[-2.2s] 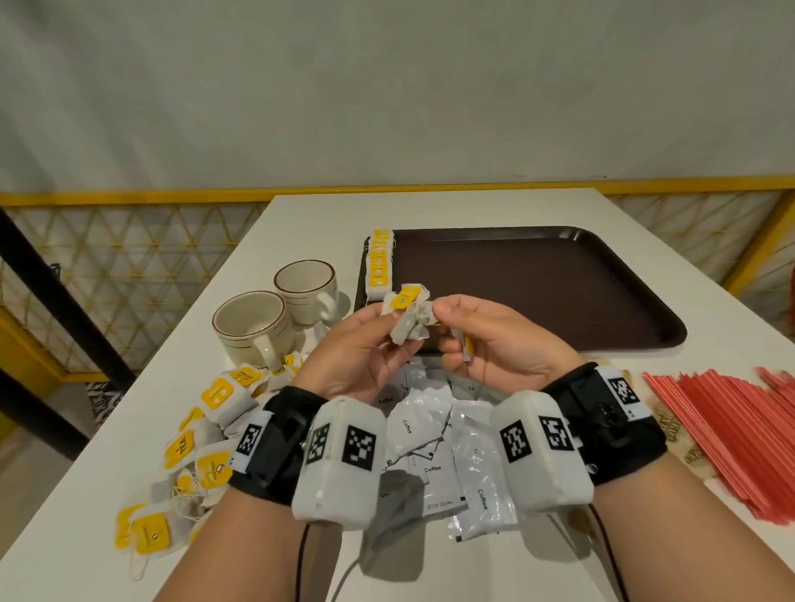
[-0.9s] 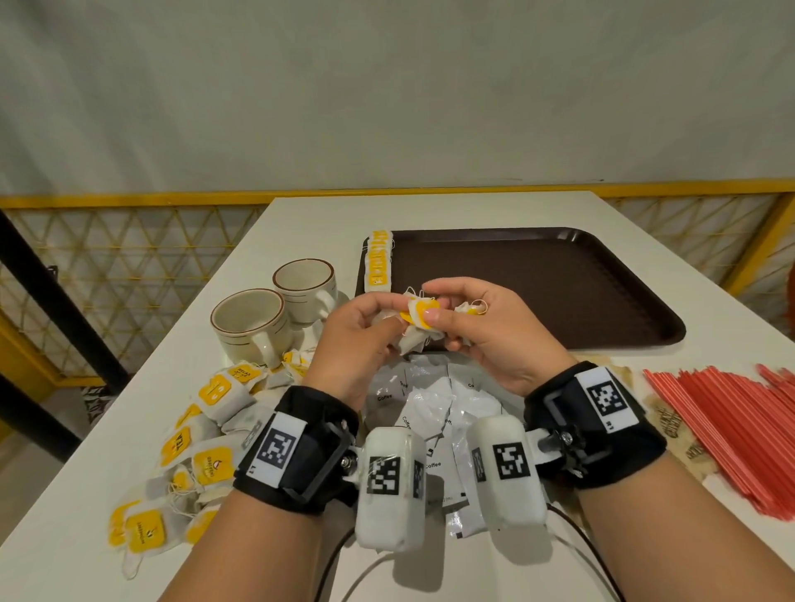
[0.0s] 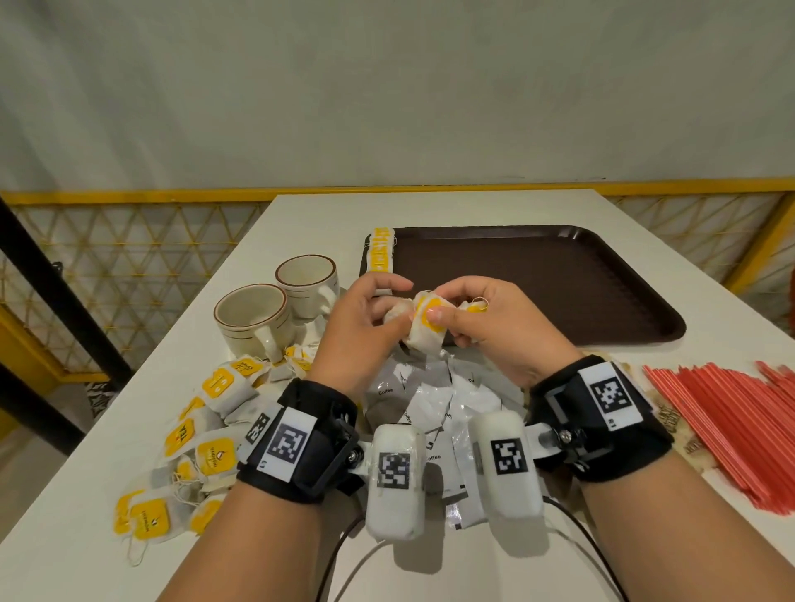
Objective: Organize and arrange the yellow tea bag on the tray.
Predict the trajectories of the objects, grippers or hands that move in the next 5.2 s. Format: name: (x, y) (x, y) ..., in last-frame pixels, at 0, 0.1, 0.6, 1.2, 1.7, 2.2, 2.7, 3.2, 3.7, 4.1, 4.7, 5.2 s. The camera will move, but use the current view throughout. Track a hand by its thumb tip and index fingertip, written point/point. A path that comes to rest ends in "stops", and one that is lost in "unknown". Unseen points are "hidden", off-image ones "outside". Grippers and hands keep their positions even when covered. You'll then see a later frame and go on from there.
small stack of yellow-tag tea bags: (425, 321) (429, 319) (457, 292) (426, 325) (429, 318) (424, 315) (427, 324) (429, 324) (422, 319) (411, 313) (391, 276) (384, 281)
white tea bag with yellow tag: (473, 307) (478, 302) (510, 281) (480, 299) (481, 300) (485, 297) (476, 304) (481, 303) (475, 315) (463, 291) (452, 265) (393, 311)
left hand: (410, 317)/(412, 290) (413, 313)/(411, 300) (387, 300)/(406, 290) (406, 299)/(413, 285) (412, 298)/(420, 286) (400, 299)/(405, 295) (401, 295)/(411, 296) (401, 300)/(415, 302) (413, 306)/(399, 278) (398, 300)/(387, 281) (377, 269)/(385, 251) (370, 278)/(376, 273)
right hand: (427, 312)/(425, 301) (433, 306)/(434, 303) (464, 277)/(466, 266) (431, 312)/(430, 289) (433, 304)/(433, 297) (441, 301)/(445, 291) (428, 310)/(436, 305) (437, 303)/(443, 307) (451, 279)/(448, 289) (449, 296)/(459, 277) (446, 256)/(459, 250) (395, 304)/(396, 296)

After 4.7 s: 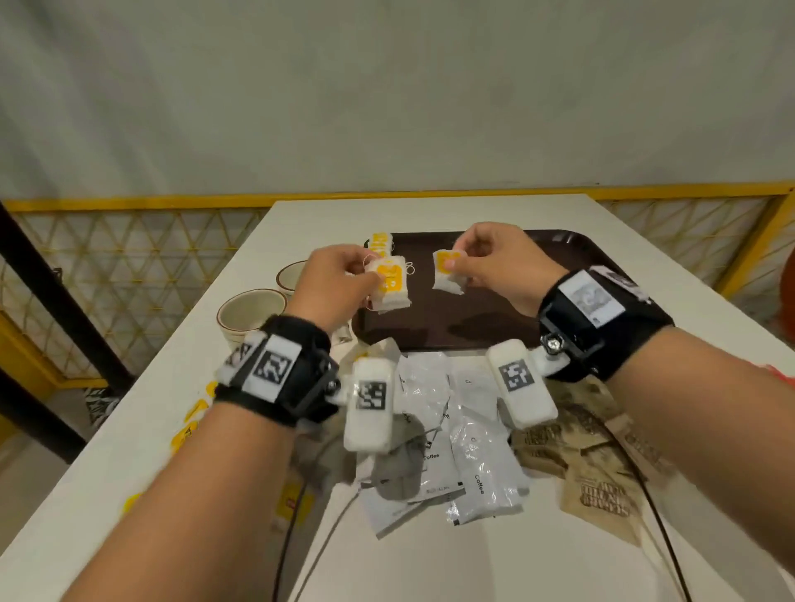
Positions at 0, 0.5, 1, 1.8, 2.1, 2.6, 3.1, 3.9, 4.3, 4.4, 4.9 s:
small stack of yellow-tag tea bags: (390, 282) (384, 288) (383, 297) (385, 299) (384, 300) (383, 300) (378, 298) (380, 291) stops
white tea bag with yellow tag: (448, 271) (391, 315) (378, 323) (378, 323) (378, 323) (378, 323) (378, 323) (377, 311) stops
left hand: (376, 275)/(384, 258) (369, 283)/(375, 279) (364, 289)/(373, 283) (370, 275)/(372, 276) (361, 269)/(359, 273) (365, 283)/(362, 284) (362, 267)/(360, 271) (371, 302)/(370, 300) (370, 305)/(365, 297) (369, 295)/(367, 291) (366, 298)/(373, 287)
right hand: (443, 262)/(455, 256) (393, 309)/(395, 300) (390, 274)/(401, 280) (395, 295)/(391, 287) (396, 298)/(394, 288) (393, 298)/(395, 287) (388, 302)/(392, 285) (383, 315)/(388, 301) (385, 325)/(376, 331) (386, 326)/(377, 333) (398, 302)/(390, 295)

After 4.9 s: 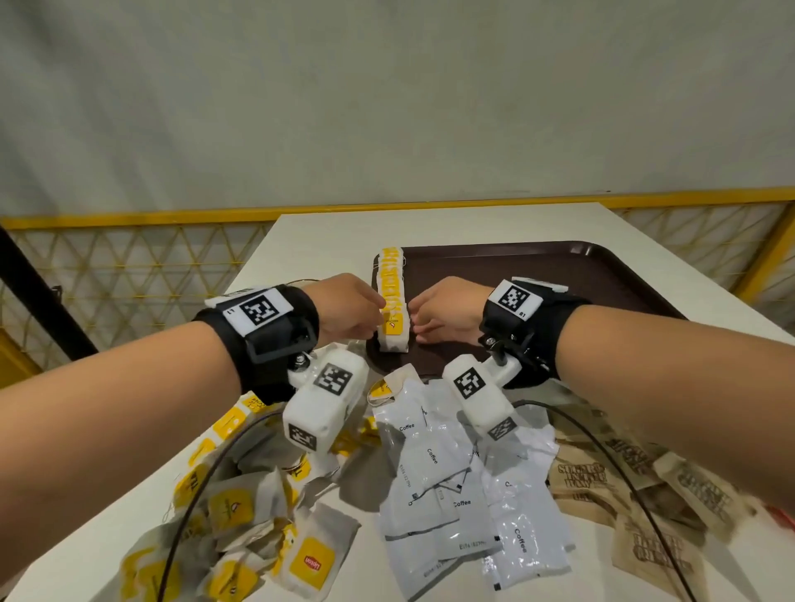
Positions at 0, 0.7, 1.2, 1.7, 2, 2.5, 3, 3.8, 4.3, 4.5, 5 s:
white tea bag with yellow tag: hidden hidden hidden hidden hidden hidden hidden hidden hidden (315, 453) (304, 391)
left hand: (381, 320)/(388, 307) (377, 318)/(382, 304) (380, 315)/(382, 316) (391, 330)/(391, 328) (388, 335)/(389, 311) (386, 313)/(386, 311) (386, 329)/(386, 320) (321, 439)/(348, 404) (318, 472)/(328, 452) (331, 452)/(328, 442) (324, 405)/(319, 397)
right hand: (414, 322)/(405, 315) (412, 341)/(410, 327) (418, 347)/(403, 351) (416, 347)/(405, 349) (413, 345)/(399, 345) (411, 348)/(398, 351) (423, 313)/(415, 308) (377, 419)/(351, 387) (360, 405)/(359, 392) (360, 393)/(357, 388) (354, 385)/(335, 381)

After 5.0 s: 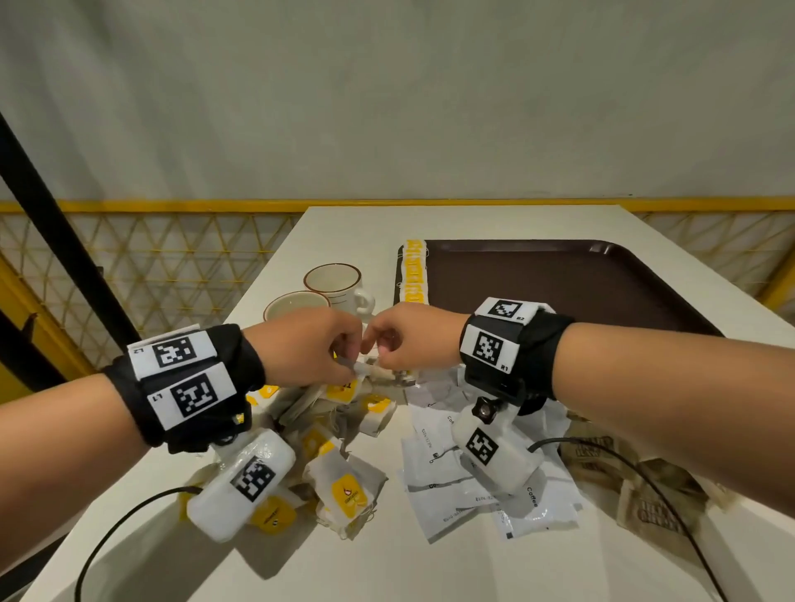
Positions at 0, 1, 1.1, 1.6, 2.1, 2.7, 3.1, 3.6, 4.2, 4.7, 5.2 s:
white tea bag with yellow tag: (338, 357) (367, 259) (397, 266) (433, 319) (436, 329) (419, 319) (451, 340) (420, 315) (411, 308) (422, 320) (416, 318)
white tea bag with yellow tag: hidden (416, 298) (441, 290) (463, 308) (461, 327) (473, 324) (463, 320) (443, 316) (462, 296) (444, 327) (430, 326)
white tea bag with yellow tag: hidden (440, 313) (463, 314) (489, 324) (482, 335) (508, 312) (498, 308) (449, 371) stops
white tea bag with yellow tag: hidden (454, 273) (494, 273) (522, 288) (493, 296) (506, 283) (498, 274) (493, 354) stops
left hand: (355, 371)/(352, 364) (369, 264)/(366, 248) (396, 269)/(391, 257) (436, 319)/(442, 307) (439, 321)/(446, 321) (421, 310)/(423, 306) (451, 329)/(457, 328) (419, 303)/(423, 300) (410, 296)/(410, 295) (416, 320)/(419, 309) (409, 298)/(411, 303)
right hand: (381, 357)/(364, 353) (417, 308)/(418, 304) (443, 303)/(443, 289) (469, 287)/(465, 302) (445, 304)/(438, 310) (474, 305)/(478, 302) (460, 307)/(451, 300) (461, 357)/(446, 336) (464, 285)/(465, 283) (439, 316)/(436, 313) (440, 322)/(431, 312)

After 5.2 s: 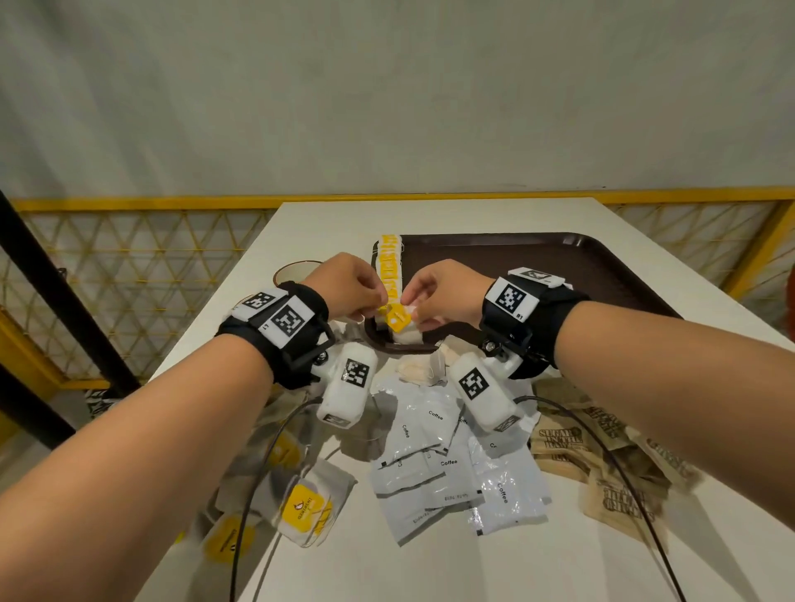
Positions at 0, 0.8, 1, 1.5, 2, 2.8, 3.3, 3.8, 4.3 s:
left hand: (381, 294)/(383, 300) (388, 324)/(388, 316) (379, 304)/(388, 305) (380, 303)/(387, 298) (384, 315)/(381, 304) (392, 332)/(378, 314) (385, 328)/(375, 318) (381, 329)/(376, 316) (385, 320)/(392, 322)
right hand: (413, 318)/(403, 308) (413, 335)/(410, 320) (404, 335)/(411, 322) (408, 332)/(409, 317) (409, 330)/(409, 313) (403, 329)/(410, 314) (423, 326)/(419, 316) (411, 323)/(407, 313) (418, 324)/(409, 324)

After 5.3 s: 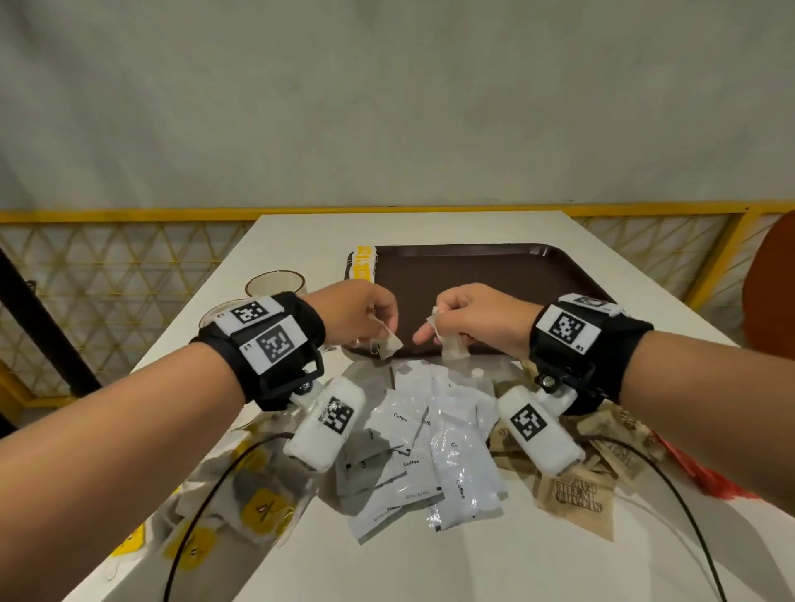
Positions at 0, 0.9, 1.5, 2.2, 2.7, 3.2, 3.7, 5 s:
white tea bag with yellow tag: (385, 345) (392, 319) (397, 249) (384, 247) stops
white tea bag with yellow tag: (452, 344) (422, 314) (419, 237) (387, 247) stops
left hand: (388, 327)/(393, 330) (386, 312)/(397, 300) (387, 245)/(396, 239) (379, 241)/(387, 237) (379, 238)/(388, 234) (384, 243)/(387, 232) (378, 241)/(381, 237) (379, 237)/(385, 235)
right hand: (434, 329)/(447, 327) (424, 306)/(418, 293) (415, 228)/(414, 233) (392, 240)/(392, 238) (392, 241)/(388, 240) (387, 242)/(388, 227) (391, 243)/(401, 238) (389, 245)/(390, 232)

